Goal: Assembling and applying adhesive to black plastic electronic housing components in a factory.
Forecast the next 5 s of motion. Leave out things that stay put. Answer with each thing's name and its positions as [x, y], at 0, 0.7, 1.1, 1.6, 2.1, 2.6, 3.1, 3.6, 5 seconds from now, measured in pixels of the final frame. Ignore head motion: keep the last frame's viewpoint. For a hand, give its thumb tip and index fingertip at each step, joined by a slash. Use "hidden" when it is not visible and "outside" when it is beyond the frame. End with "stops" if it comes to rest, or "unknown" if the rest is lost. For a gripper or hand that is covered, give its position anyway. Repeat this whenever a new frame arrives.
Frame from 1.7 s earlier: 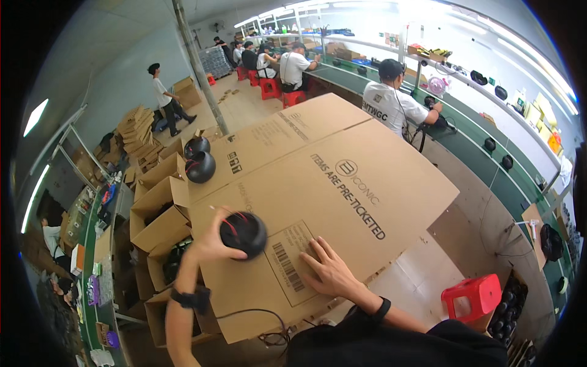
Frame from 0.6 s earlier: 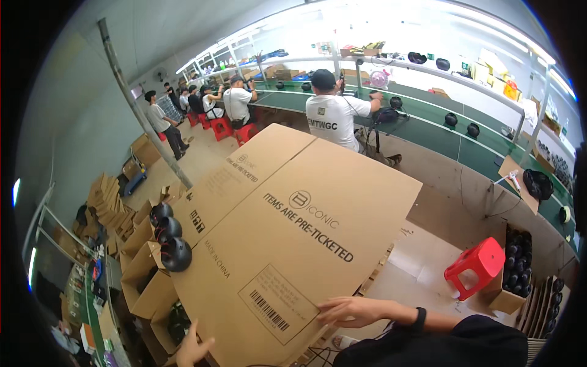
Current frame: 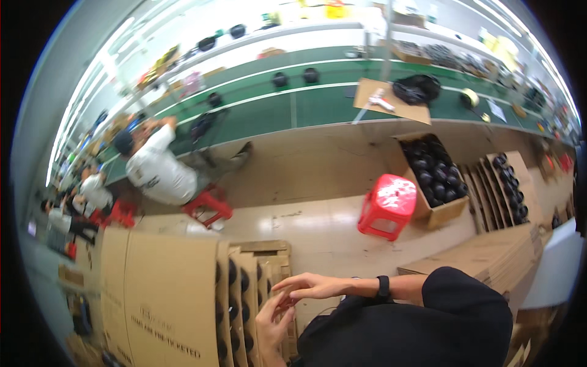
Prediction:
round black plastic housing with wires: [311, 75] [311, 75] [311, 75] [311, 75] [319, 99] [313, 101] [313, 101] [313, 102] [315, 97]
white hot glue gun: [378, 99] [378, 99] [378, 99] [378, 99] [377, 100] [369, 81] [332, 92] [317, 94] [320, 91]
left hand: [286, 310]/[279, 299] [335, 150]/[335, 151] [337, 106]/[335, 111] [320, 84]/[308, 76] [319, 106]/[310, 89] [301, 103]/[297, 96] [316, 98]/[316, 98] [318, 98]/[317, 98] [304, 97]/[305, 97]
right hand: [291, 294]/[275, 289] [358, 144]/[341, 141] [358, 97]/[342, 101] [384, 117]/[383, 108] [390, 116]/[391, 105] [379, 94]/[383, 97] [341, 104]/[343, 110] [329, 107]/[330, 105] [330, 103]/[331, 102]

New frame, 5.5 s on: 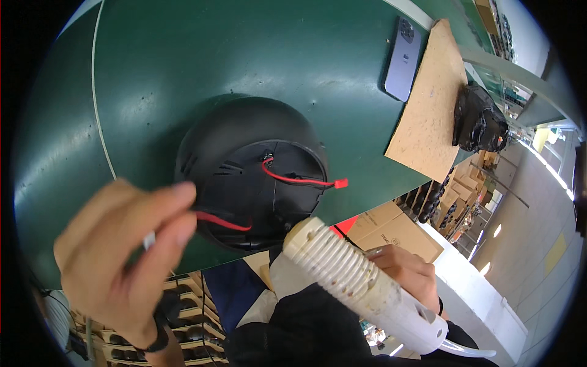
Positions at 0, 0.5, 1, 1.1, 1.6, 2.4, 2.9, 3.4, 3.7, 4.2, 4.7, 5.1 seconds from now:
round black plastic housing with wires: [251, 172] [254, 175] [242, 178] [252, 172] [241, 181] [321, 165] stops
round black plastic housing with wires: hidden hidden hidden hidden hidden hidden outside [128, 196] [167, 208] [166, 219] [169, 215] [156, 207]
white hot glue gun: [363, 286] [327, 301] [333, 302] [336, 296] [337, 303] [470, 248] [441, 254] [418, 334] [311, 364] [200, 345] [187, 326] [196, 321]
left hand: [185, 226]/[176, 200] [196, 184]/[186, 165] [185, 265]/[167, 238] [188, 267]/[172, 243] [185, 285]/[167, 261] [202, 194]/[212, 90] unknown
right hand: [366, 298]/[366, 277] [357, 304]/[359, 287] [364, 303]/[368, 291] [364, 303]/[369, 289] [361, 303]/[367, 287] [414, 276]/[408, 246] [388, 284]/[382, 252] [387, 326]/[377, 300] [342, 346]/[330, 316] [298, 345]/[291, 312] [273, 319]/[271, 299] [283, 319]/[284, 301]

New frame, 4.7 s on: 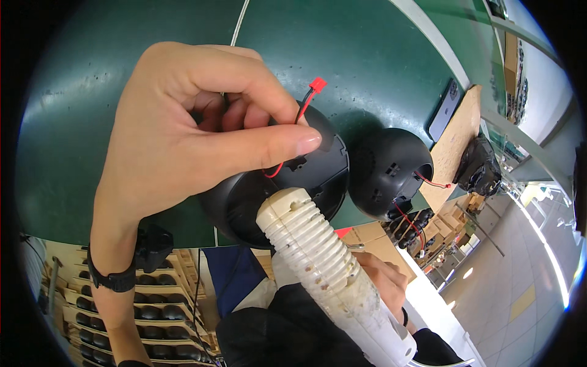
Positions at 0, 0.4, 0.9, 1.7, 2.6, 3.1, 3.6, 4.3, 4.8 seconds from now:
round black plastic housing with wires: [277, 179] [277, 167] [271, 173] [268, 202] [253, 187] [254, 198] [261, 198] [236, 177] [229, 355]
white hot glue gun: [332, 280] [343, 279] [358, 283] [332, 292] [328, 288] [340, 296] [422, 264] [446, 140] [452, 170]
left hand: [286, 147]/[285, 134] [217, 214]/[208, 180] [227, 247]/[250, 123] [331, 148]/[309, 113] [153, 160]/[150, 146] [189, 163]/[200, 144] [245, 236]/[198, 153] [248, 213]/[154, 160] [251, 333]/[184, 349]
right hand: [333, 291]/[339, 272] [343, 291]/[349, 274] [352, 300]/[353, 281] [345, 298]/[352, 282] [347, 302]/[353, 282] [360, 316]/[363, 293] [403, 290]/[402, 274] [429, 154]/[445, 142] [378, 164]/[424, 114]

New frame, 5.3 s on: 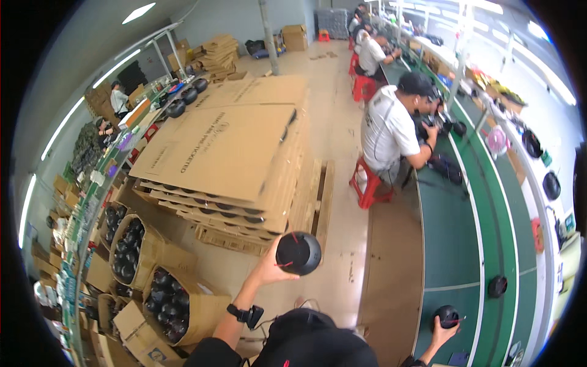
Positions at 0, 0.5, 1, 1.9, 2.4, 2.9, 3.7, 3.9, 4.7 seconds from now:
round black plastic housing with wires: [447, 317] [272, 225] [208, 161] [194, 164] [146, 153] [145, 141] hidden hidden hidden
round black plastic housing with wires: [298, 253] [192, 266] [136, 158] [153, 123] [153, 123] [153, 123] hidden hidden hidden
round black plastic housing with wires: [497, 286] [497, 286] [497, 286] [497, 286] [497, 286] [497, 286] [497, 286] [497, 286] [480, 317]
left hand: [297, 277]/[283, 233] [213, 286]/[189, 267] [140, 175]/[131, 162] [159, 137]/[154, 129] [145, 167]/[146, 143] [144, 152]/[137, 141] [273, 250]/[272, 250] [316, 269]/[312, 268] [485, 313]/[488, 304]
right hand: [435, 318]/[458, 320] [276, 252]/[297, 201] [208, 182]/[226, 145] [186, 181]/[213, 161] [155, 180]/[164, 163] [175, 202]/[179, 200] [267, 357]/[269, 354] [272, 360]/[273, 357] outside

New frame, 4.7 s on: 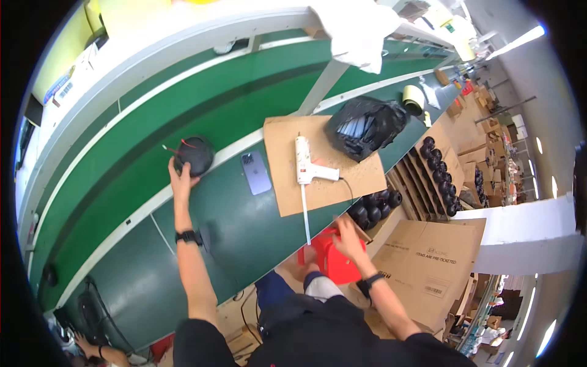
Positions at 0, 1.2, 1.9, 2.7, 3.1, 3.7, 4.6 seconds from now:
round black plastic housing with wires: [194, 156] [250, 262] [252, 260] [249, 257] [247, 260] stops
white hot glue gun: [305, 162] [328, 197] [286, 279] [286, 277] [300, 278] [283, 291] [286, 283]
left hand: [187, 164]/[173, 158] [244, 272]/[241, 267] [244, 246]/[242, 252] [241, 270]/[241, 263] [255, 295]/[253, 286] [235, 265]/[233, 260] [238, 297]/[226, 277]
right hand: [336, 237]/[336, 218] [344, 206]/[341, 208] [304, 290]/[298, 279] [304, 291]/[300, 279] [315, 293]/[310, 284] [302, 299]/[297, 290] [306, 292]/[300, 281]

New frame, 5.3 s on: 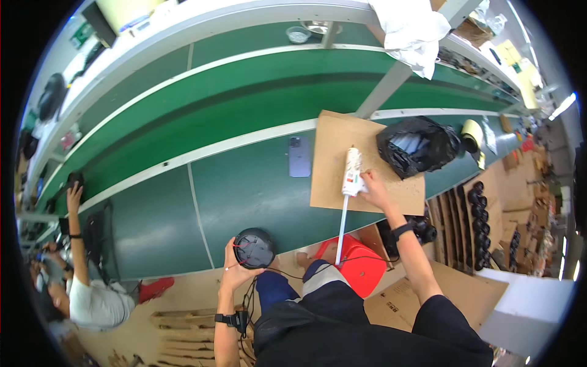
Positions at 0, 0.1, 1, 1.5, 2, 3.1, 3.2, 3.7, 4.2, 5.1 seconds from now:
round black plastic housing with wires: [254, 249] [243, 255] outside outside hidden hidden hidden hidden hidden hidden
white hot glue gun: [353, 173] [360, 167] [359, 172] [359, 176] [359, 176] [359, 176] [359, 176] [359, 176] [362, 174] [354, 209]
left hand: [262, 270]/[234, 237] [255, 277]/[223, 252] outside outside outside [225, 326]/[223, 321] [228, 327]/[227, 322] [189, 287]/[175, 273] [187, 276]/[169, 256] [131, 196]/[132, 195]
right hand: [361, 194]/[361, 178] [363, 185]/[363, 168] [276, 286]/[270, 284] [290, 300]/[282, 300] [293, 320]/[288, 318] [365, 208]/[367, 203] [367, 198]/[372, 193] [381, 197]/[389, 187] [375, 192]/[387, 179] [364, 223]/[371, 220]

